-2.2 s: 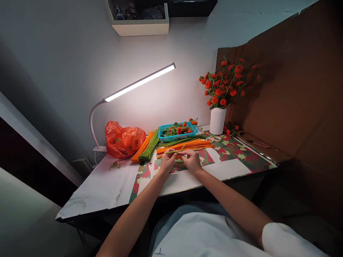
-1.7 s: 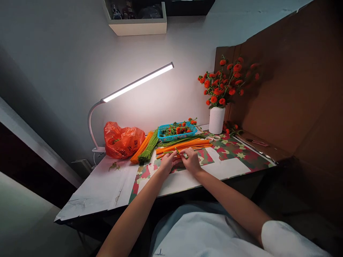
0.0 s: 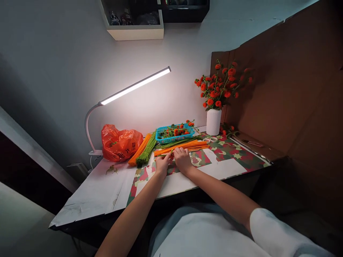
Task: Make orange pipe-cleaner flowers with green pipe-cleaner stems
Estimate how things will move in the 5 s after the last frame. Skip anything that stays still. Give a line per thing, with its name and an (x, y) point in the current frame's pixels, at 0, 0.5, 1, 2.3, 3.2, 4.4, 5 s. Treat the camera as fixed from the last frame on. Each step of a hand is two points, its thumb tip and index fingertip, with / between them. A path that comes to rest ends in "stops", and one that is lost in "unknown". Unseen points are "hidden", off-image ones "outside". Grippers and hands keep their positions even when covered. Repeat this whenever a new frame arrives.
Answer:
roll of green floral tape: hidden hidden (180, 156) (175, 165) hidden hidden hidden
right hand: (174, 155)/(172, 157) (170, 152)/(172, 157) (180, 148)/(180, 151) (177, 152)/(177, 153) (175, 155)/(175, 158) (175, 154)/(176, 153) (177, 155)/(175, 156)

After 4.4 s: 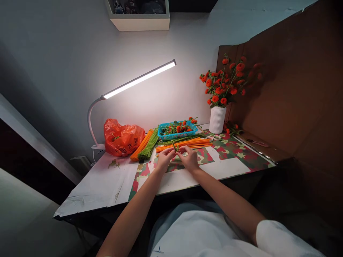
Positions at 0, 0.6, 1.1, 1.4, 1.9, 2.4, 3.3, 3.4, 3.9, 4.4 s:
left hand: (177, 150)/(176, 149) (176, 149)/(175, 151) (178, 152)/(176, 154) (178, 152)/(177, 154) (175, 150)/(176, 153) (177, 152)/(177, 154) (181, 154)/(178, 148) (180, 152)/(176, 148) (180, 154)/(178, 154) (179, 153)/(176, 156)

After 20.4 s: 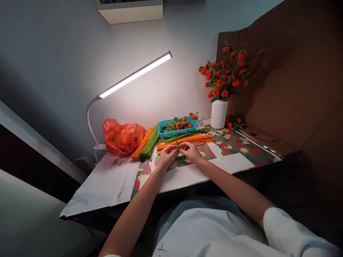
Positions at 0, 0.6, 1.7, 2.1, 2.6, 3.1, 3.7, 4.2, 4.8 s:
green pipe-cleaner flower stem: (177, 146) (177, 148) (176, 147) (177, 147) (177, 151) stops
left hand: (179, 149)/(178, 147) (180, 149)/(178, 150) (176, 148)/(176, 148) (177, 149)/(176, 148) (179, 153)/(179, 149) (181, 155)/(180, 152) (182, 156)/(182, 152) (181, 154)/(183, 150) (183, 157)/(183, 153)
right hand: (178, 150)/(179, 147) (179, 148)/(181, 150) (179, 151)/(178, 152) (179, 151)/(177, 152) (179, 153)/(180, 151) (181, 152)/(182, 156) (181, 151)/(184, 155) (182, 153)/(183, 155) (180, 153)/(185, 156)

